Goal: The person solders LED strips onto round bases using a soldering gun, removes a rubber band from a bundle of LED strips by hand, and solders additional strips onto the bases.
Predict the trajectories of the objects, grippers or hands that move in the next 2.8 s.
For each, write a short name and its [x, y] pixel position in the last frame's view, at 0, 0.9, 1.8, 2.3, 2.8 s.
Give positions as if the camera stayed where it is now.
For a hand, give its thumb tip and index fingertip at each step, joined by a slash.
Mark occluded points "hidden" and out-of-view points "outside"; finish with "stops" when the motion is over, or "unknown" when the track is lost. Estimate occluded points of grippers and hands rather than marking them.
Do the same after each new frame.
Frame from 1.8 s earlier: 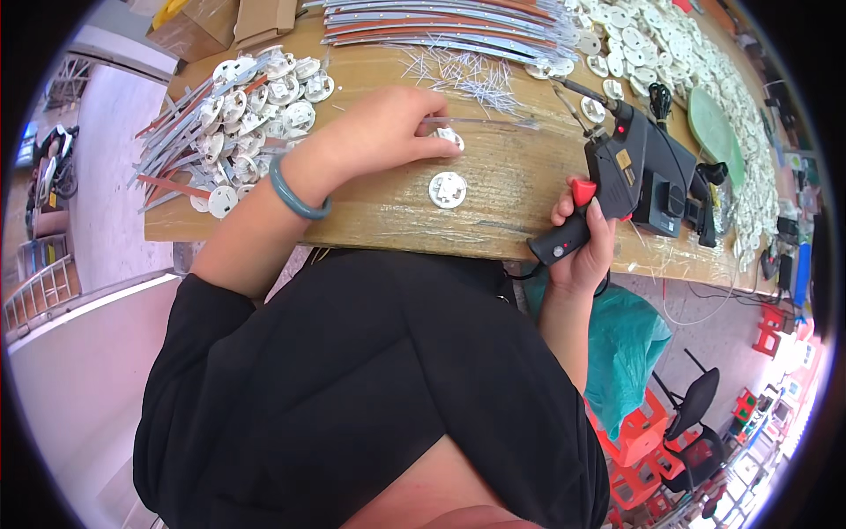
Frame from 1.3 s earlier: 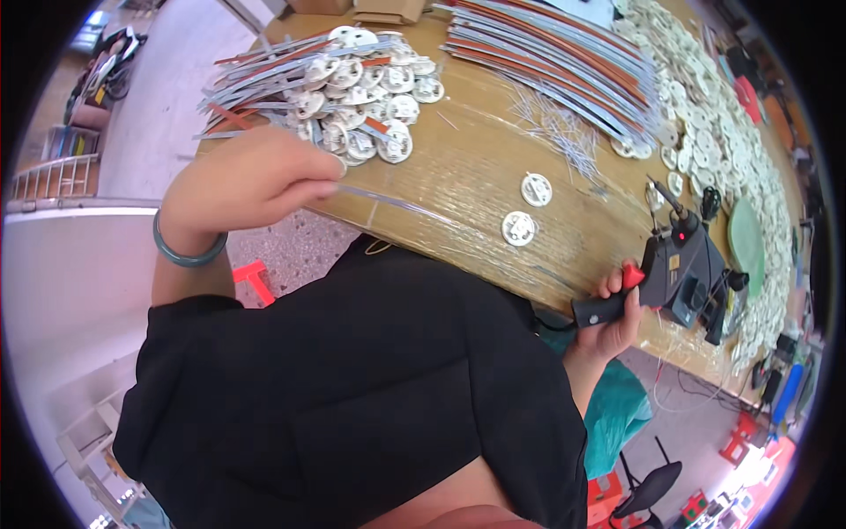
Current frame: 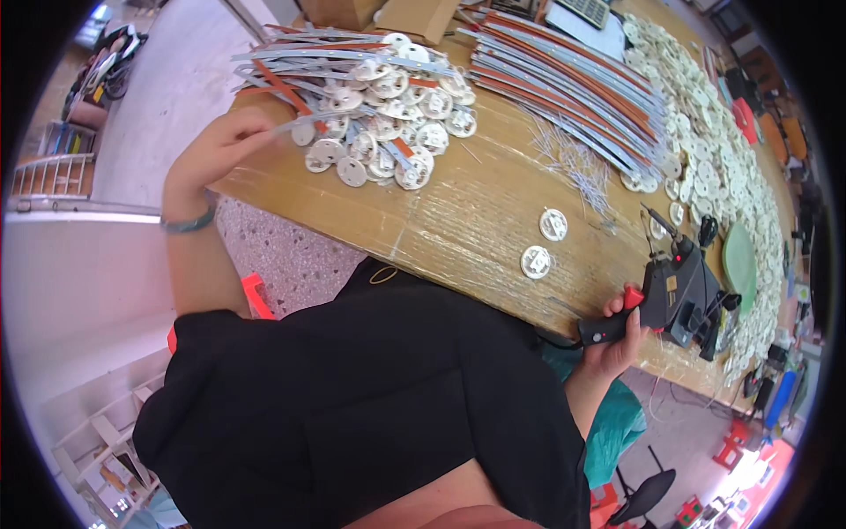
black soldering gun with red trigger: [665, 288] [637, 264] [610, 321] [593, 315] [586, 311]
LED strip with orange backing: [304, 122] [527, 283] [536, 233] stops
left hand: [275, 140]/[279, 147] [541, 299]/[564, 278] [551, 239]/[555, 233] stops
right hand: [633, 313]/[642, 286] [575, 286]/[600, 262] [577, 341]/[600, 320] [560, 341]/[587, 322] [554, 340]/[586, 323]

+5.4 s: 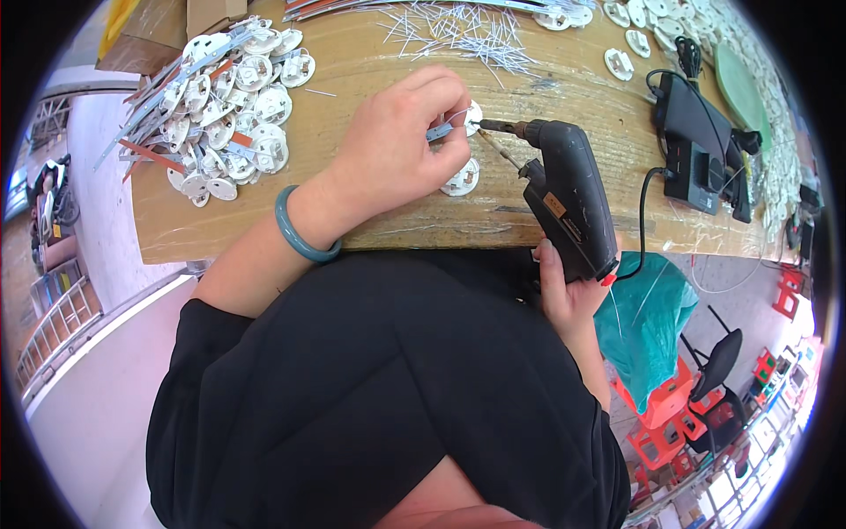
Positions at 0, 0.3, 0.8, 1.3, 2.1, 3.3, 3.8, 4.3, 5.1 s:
black soldering gun with red trigger: [571, 205] [572, 206] [587, 209] [657, 191] [655, 181] hidden [658, 174] [654, 149] [651, 153]
round white base: [469, 118] [469, 118] [469, 118] [469, 118] [469, 118] [469, 118] [469, 118] [466, 126] [456, 131]
LED strip with orange backing: [438, 132] [437, 132] [438, 131] [452, 140] [337, 191] hidden [429, 159] [441, 145] [291, 106]
right hand: [537, 251]/[570, 218] [537, 253]/[570, 219] [545, 250]/[582, 217] [622, 229]/[624, 197] [630, 222]/[624, 196] unknown

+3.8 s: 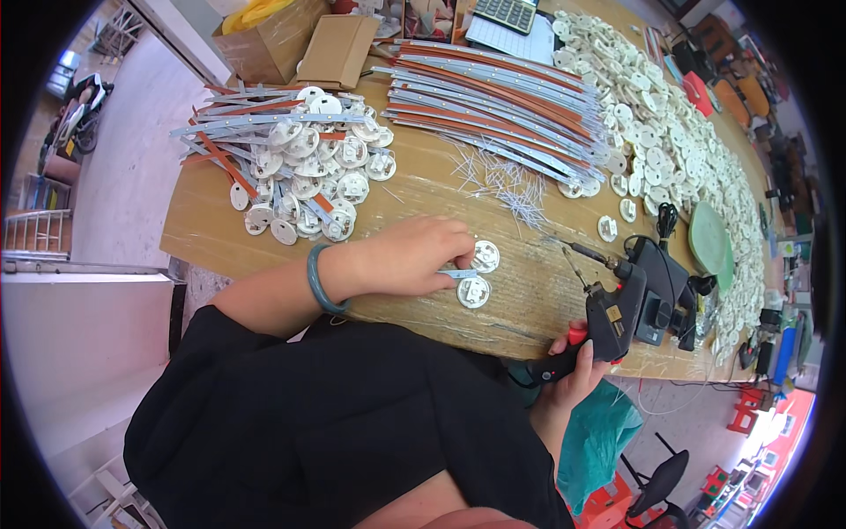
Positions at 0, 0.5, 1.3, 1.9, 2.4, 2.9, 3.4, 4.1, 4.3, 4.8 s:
black soldering gun with red trigger: [615, 315] [615, 296] [612, 299] stops
LED strip with orange backing: [449, 274] [462, 265] [361, 191] [375, 189] [361, 182] [363, 193] [364, 200] [373, 203] stops
left hand: [454, 284]/[460, 264] [453, 271]/[465, 254] [476, 255]/[479, 247] [471, 257]/[476, 250] [468, 260]/[480, 252] [476, 260]/[483, 252] [480, 261]/[480, 252] [419, 42]/outside [413, 16]/outside [416, 16]/outside
right hand: [589, 344]/[593, 322] [592, 328]/[597, 302] [588, 329]/[593, 305] stops

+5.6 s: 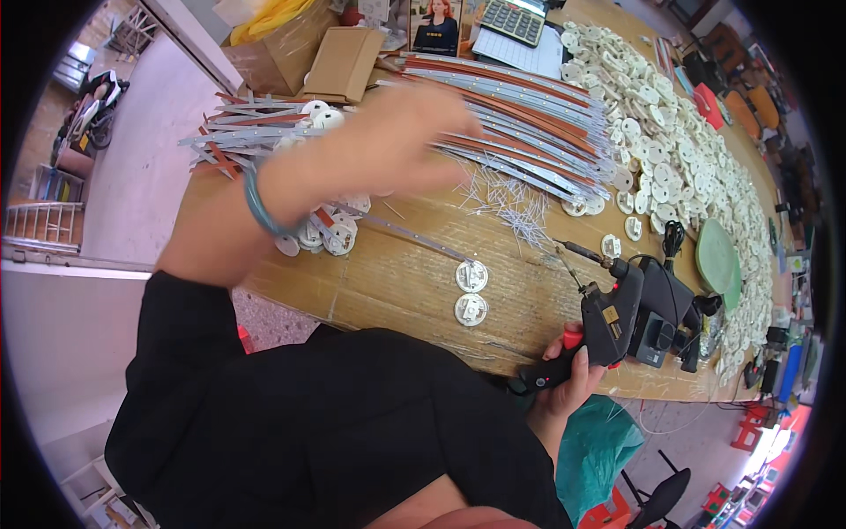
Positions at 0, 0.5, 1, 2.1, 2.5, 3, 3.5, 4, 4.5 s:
black soldering gun with red trigger: [609, 319] [610, 317] hidden hidden [610, 318] [610, 319] [610, 318] [610, 321] [586, 332]
left hand: [461, 176]/[475, 131] [434, 38]/outside [419, 27]/outside [423, 14]/outside outside outside [437, 454]/[436, 468] [473, 275]/[485, 262] [475, 269]/[476, 254]

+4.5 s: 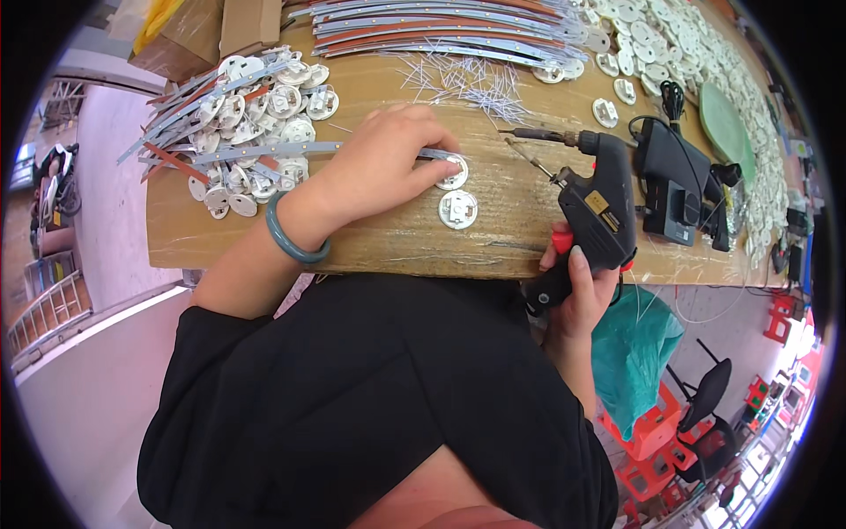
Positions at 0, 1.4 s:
left hand: [448, 163]/[445, 148] [449, 181]/[451, 176]

